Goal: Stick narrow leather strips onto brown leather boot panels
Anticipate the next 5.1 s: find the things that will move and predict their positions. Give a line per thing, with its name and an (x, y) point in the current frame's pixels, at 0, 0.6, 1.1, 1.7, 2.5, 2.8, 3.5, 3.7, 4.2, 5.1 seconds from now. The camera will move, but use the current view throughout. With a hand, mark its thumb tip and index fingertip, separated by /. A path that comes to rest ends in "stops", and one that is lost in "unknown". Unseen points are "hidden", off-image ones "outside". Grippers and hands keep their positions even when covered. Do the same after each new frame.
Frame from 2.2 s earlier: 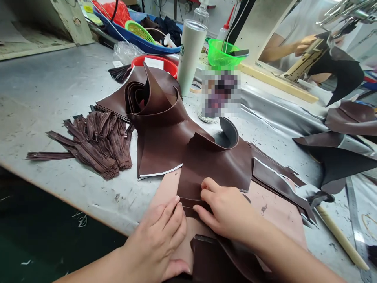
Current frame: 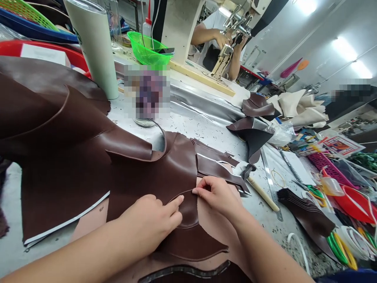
large brown leather boot panel: (156, 171) (157, 191) (165, 211) (170, 210) (174, 211) (180, 212) (177, 210) (179, 208) (179, 200) (177, 198)
curved brown leather piece: (190, 234) (181, 244) (195, 269) (199, 268) (202, 270) (204, 276) (206, 264) (205, 261) (207, 251) (208, 240)
narrow brown leather strip: (186, 276) (199, 269) (196, 258) (196, 256) (195, 258) (192, 259) (196, 254) (192, 255) (197, 252) (210, 248)
left hand: (159, 224)/(172, 218) outside outside outside outside outside outside/(179, 281) outside/(180, 276) outside/(202, 266) outside/(228, 268)
right hand: (194, 187)/(200, 193) (194, 255)/(200, 241) (218, 274)/(210, 233) (222, 278)/(216, 236) (223, 282)/(216, 240) outside/(217, 252) (226, 278)/(218, 238) (223, 269)/(217, 238) (234, 262)/(225, 236) (251, 246)/(254, 243)

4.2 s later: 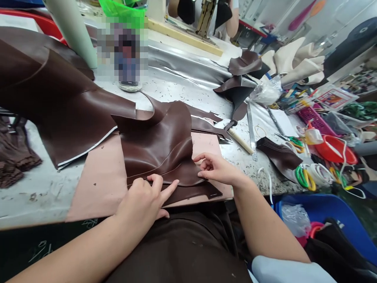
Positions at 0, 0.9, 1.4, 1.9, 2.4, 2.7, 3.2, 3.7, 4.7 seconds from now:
large brown leather boot panel: (157, 141) (156, 142) (161, 138) (160, 140) (169, 141) (170, 143) (169, 150) (166, 156) (160, 160)
curved brown leather piece: (180, 172) (182, 168) (189, 169) (191, 164) (195, 160) (198, 165) (196, 173) (187, 180) (180, 188)
narrow brown leather strip: (187, 193) (201, 188) (197, 189) (204, 189) (201, 191) (203, 191) (205, 192) (156, 206) (165, 209)
left hand: (162, 210)/(176, 180) (195, 219)/(196, 182) (183, 189)/(185, 181) (199, 180)/(193, 181) (197, 172)/(192, 177) (200, 178)/(195, 178) (205, 200)/(197, 188) (196, 229)/(197, 198) (116, 217)/(132, 196)
right hand: (197, 174)/(194, 163) (213, 168)/(216, 167) (228, 163)/(228, 164) (216, 195)/(212, 190) (218, 197)/(216, 192) (217, 200)/(216, 191) (217, 202)/(216, 194) (202, 209)/(198, 192) (190, 209)/(187, 193)

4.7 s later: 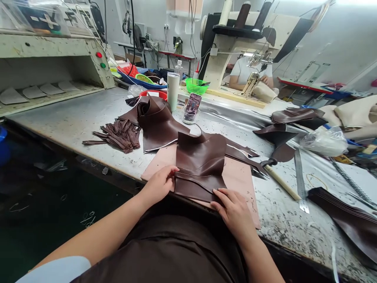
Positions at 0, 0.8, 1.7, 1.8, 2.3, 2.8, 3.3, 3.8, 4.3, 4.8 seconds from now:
large brown leather boot panel: (200, 156) (213, 144) (217, 144) (217, 141) (221, 139) (215, 143) (213, 144) (213, 143) (212, 143) (216, 140)
narrow brown leather strip: (194, 191) (214, 165) (219, 163) (218, 158) (218, 155) (215, 160) (214, 162) (213, 161) (212, 161) (215, 158)
left hand: (168, 179)/(178, 172) (191, 149)/(190, 149) (191, 143)/(188, 149) (190, 141)/(187, 147) (188, 139)/(186, 146) (188, 142)/(187, 144) (190, 146)/(190, 144) (190, 148)/(190, 146) (189, 149)/(191, 149) (184, 150)/(187, 149)
right hand: (213, 201)/(213, 191) (227, 164)/(226, 170) (260, 157)/(243, 166) (267, 159)/(244, 166) (244, 166)/(236, 167) (235, 165)/(235, 175) (232, 167)/(232, 174) (231, 167)/(230, 172) (230, 168)/(229, 172) (233, 173)/(231, 174)

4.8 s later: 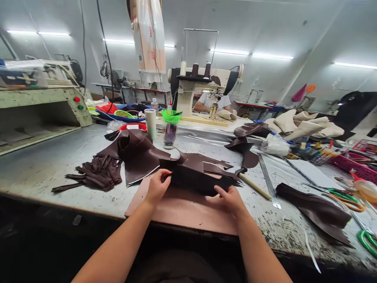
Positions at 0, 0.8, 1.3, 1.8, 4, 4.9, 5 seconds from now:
large brown leather boot panel: (193, 165) (179, 170) (205, 122) (207, 132) stops
narrow brown leather strip: hidden hidden (210, 164) (204, 166) (202, 182) (188, 210) (186, 210)
curved brown leather piece: hidden hidden hidden hidden (305, 186) (294, 193) (290, 193)
right hand: (215, 191)/(215, 193) (195, 161)/(190, 149) (217, 111)/(218, 106) (204, 160)/(199, 160) (295, 196)/(288, 192) (293, 203)/(292, 196) (291, 202)/(290, 196)

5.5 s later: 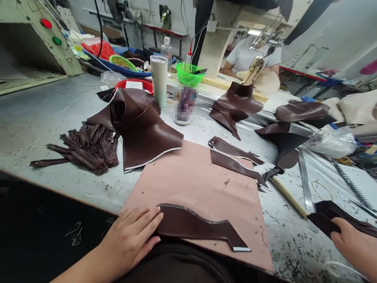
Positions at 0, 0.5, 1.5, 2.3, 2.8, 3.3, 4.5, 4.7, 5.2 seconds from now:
narrow brown leather strip: (197, 226) (170, 229) (174, 229) (196, 228) (206, 229) (229, 230) (162, 236) (153, 226) (153, 226)
curved brown leather piece: (327, 222) (199, 216) (205, 220) (205, 199) (204, 194) (204, 192) (194, 209) (189, 206) (189, 206)
large brown leather boot panel: (148, 138) (148, 138) (148, 138) (148, 138) (148, 138) (148, 138) (150, 139) (170, 148) (179, 156)
left hand: (155, 232)/(164, 216) (153, 235)/(164, 221) (171, 242)/(173, 210) (176, 242)/(184, 208) (185, 241)/(197, 211) (204, 254)/(217, 218) (171, 214)/(174, 205) (132, 178)/(131, 182) (148, 179)/(144, 175)
right hand: (330, 234)/(328, 230) (167, 200)/(174, 204) (174, 201)/(178, 195) (211, 204)/(205, 185) (215, 201)/(213, 193) (215, 203)/(218, 192) (161, 158)/(161, 161) (181, 160)/(179, 165) (174, 182)/(165, 179)

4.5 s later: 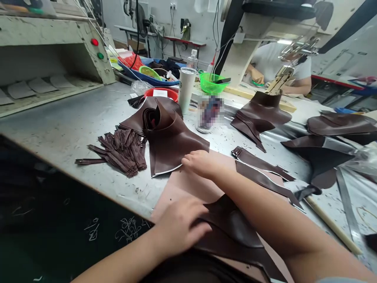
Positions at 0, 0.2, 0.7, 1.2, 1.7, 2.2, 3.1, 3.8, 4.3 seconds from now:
narrow brown leather strip: (224, 248) (211, 235) (211, 235) (211, 235) (211, 235) (211, 235) (202, 220) (208, 221) (218, 219)
curved brown leather piece: (230, 220) (224, 217) (224, 217) (224, 217) (224, 217) (224, 217) (208, 213) (213, 209) (221, 206)
large brown leather boot panel: (174, 143) (194, 154) (203, 162) (205, 160) (202, 159) (202, 165) stops
left hand: (208, 223)/(208, 213) (164, 181)/(162, 185) (181, 183)/(175, 179) (179, 186)/(173, 180) (180, 187)/(175, 181) (177, 187)/(182, 190) (179, 223)/(186, 207) (191, 241)/(189, 207) (197, 239)/(202, 199)
right hand: (189, 163)/(188, 166) (210, 167)/(207, 172) (204, 189)/(195, 185) (185, 188)/(184, 192) (201, 170)/(199, 172) (297, 244)/(301, 242) (196, 195)/(200, 199) (210, 192)/(216, 195) (211, 187)/(221, 184)

